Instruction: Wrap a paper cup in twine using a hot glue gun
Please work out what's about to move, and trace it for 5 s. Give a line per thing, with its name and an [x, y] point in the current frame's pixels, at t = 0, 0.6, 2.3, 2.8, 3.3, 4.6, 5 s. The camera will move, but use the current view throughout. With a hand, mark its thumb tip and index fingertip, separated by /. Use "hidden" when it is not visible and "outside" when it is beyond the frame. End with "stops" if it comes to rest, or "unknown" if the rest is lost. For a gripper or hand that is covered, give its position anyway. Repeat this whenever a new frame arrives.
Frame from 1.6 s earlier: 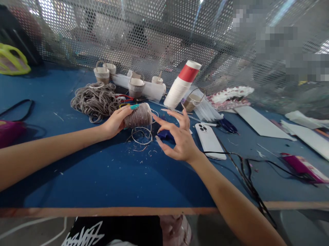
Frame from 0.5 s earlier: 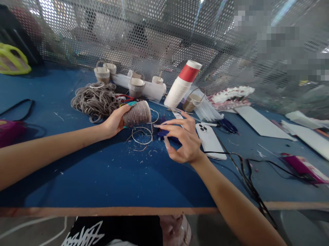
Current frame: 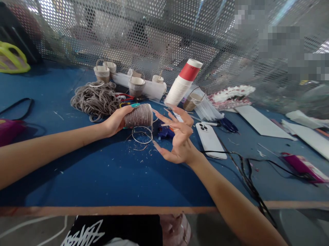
twine-wrapped paper cup: [139, 116] [137, 115] [136, 113] [136, 113] [135, 112] [134, 111] [133, 110]
left hand: [135, 106]/[140, 108] [133, 105]/[135, 108] [134, 101]/[131, 113] unknown
right hand: [157, 144]/[167, 125] [160, 144]/[167, 130] [158, 145]/[163, 131] [159, 145]/[168, 133] [156, 145]/[160, 129] [155, 145]/[157, 132] [154, 144]/[161, 130]

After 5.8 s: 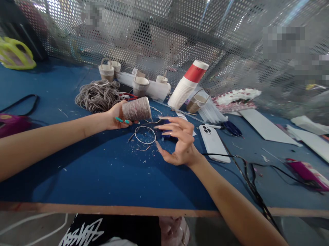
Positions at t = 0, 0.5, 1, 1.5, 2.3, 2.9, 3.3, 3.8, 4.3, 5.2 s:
twine-wrapped paper cup: [136, 109] [136, 109] [136, 109] [135, 108] [136, 109] [137, 110] [135, 109] [140, 116] [138, 114] [142, 118]
left hand: [132, 102]/[142, 111] [132, 102]/[142, 112] [132, 102]/[140, 112] [132, 103]/[141, 111] [132, 104]/[142, 112] [134, 104]/[141, 114] [133, 103]/[140, 113] [135, 107]/[141, 116] [135, 106]/[144, 117] [137, 109]/[140, 119]
right hand: [159, 145]/[166, 134] [156, 144]/[160, 131] [158, 141]/[164, 130] [154, 141]/[157, 129] [154, 138]/[154, 131] [154, 140]/[153, 133] [154, 141]/[153, 132] [154, 141]/[158, 134] [157, 143]/[158, 135] [161, 142]/[169, 130]

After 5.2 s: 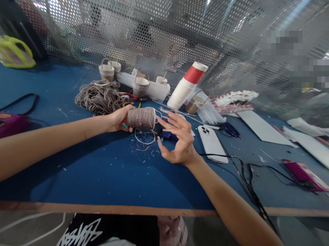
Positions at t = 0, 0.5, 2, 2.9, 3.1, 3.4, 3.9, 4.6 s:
twine-wrapped paper cup: [141, 118] [141, 117] [147, 124] [142, 110] [142, 110] [144, 111] [146, 114] [146, 114]
blue hot glue gun: [169, 136] [169, 136] [169, 136] [175, 126] [185, 118] [192, 119] [186, 124] [185, 124]
left hand: [137, 109]/[139, 120] [136, 109]/[143, 116] [149, 132]/[152, 118] [135, 111]/[144, 110] [136, 112]/[142, 110] [140, 112]/[144, 112] [144, 118]/[146, 109] [143, 118]/[146, 110]
right hand: [160, 142]/[169, 131] [159, 138]/[172, 124] [149, 140]/[160, 115] [172, 132]/[176, 129] [180, 122]/[179, 126] [177, 122]/[178, 134] [172, 127]/[179, 141] [172, 130]/[181, 145]

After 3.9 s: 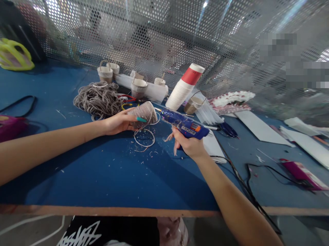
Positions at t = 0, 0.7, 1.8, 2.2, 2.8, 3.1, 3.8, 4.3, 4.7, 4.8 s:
twine-wrapped paper cup: [144, 115] [144, 115] [142, 112] [141, 111] stops
left hand: [142, 119]/[144, 110] [141, 119]/[144, 111] [138, 113]/[142, 113] [136, 111]/[141, 112] [135, 109]/[140, 111] [134, 108]/[140, 111] [131, 106]/[139, 112] [131, 104]/[139, 112] stops

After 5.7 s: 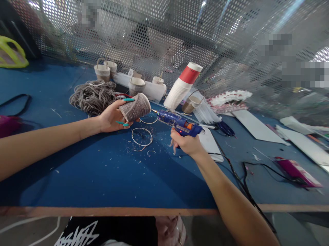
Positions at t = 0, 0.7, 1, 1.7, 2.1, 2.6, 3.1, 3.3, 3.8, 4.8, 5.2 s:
twine-wrapped paper cup: [136, 107] [136, 107] [136, 104] [140, 116] [139, 118] [139, 119] [138, 117] [138, 116] stops
blue hot glue gun: [178, 124] [177, 124] [167, 129] [166, 136] stops
left hand: [128, 100]/[138, 111] [127, 99]/[136, 111] [129, 104]/[133, 106] [139, 129]/[138, 109] [138, 129]/[140, 111] [135, 127]/[141, 112] [136, 119]/[147, 112] [136, 120]/[148, 112] [135, 118]/[147, 111] [134, 117]/[146, 112] [132, 114]/[140, 113]
right hand: [170, 134]/[175, 141] [168, 134]/[173, 140] [157, 134]/[171, 130] [153, 133]/[172, 119] [156, 132]/[166, 122] [156, 136]/[161, 133] [162, 142]/[164, 136] [158, 142]/[158, 129] [159, 140]/[159, 127] [163, 141]/[159, 136] [168, 143]/[163, 144]

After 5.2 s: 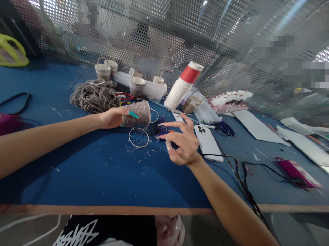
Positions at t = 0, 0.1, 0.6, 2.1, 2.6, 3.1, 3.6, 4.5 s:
left hand: [133, 114]/[141, 112] [133, 114]/[141, 113] [134, 116]/[147, 110] [130, 107]/[137, 110] [130, 107]/[138, 110] [130, 106]/[137, 108] [128, 101]/[138, 107] [130, 100]/[139, 112]
right hand: [168, 142]/[164, 143] [168, 141]/[168, 141] [160, 139]/[157, 125] [162, 142]/[160, 139] [158, 140]/[155, 136] [161, 141]/[160, 141] [156, 140]/[155, 138] [154, 136]/[154, 128]

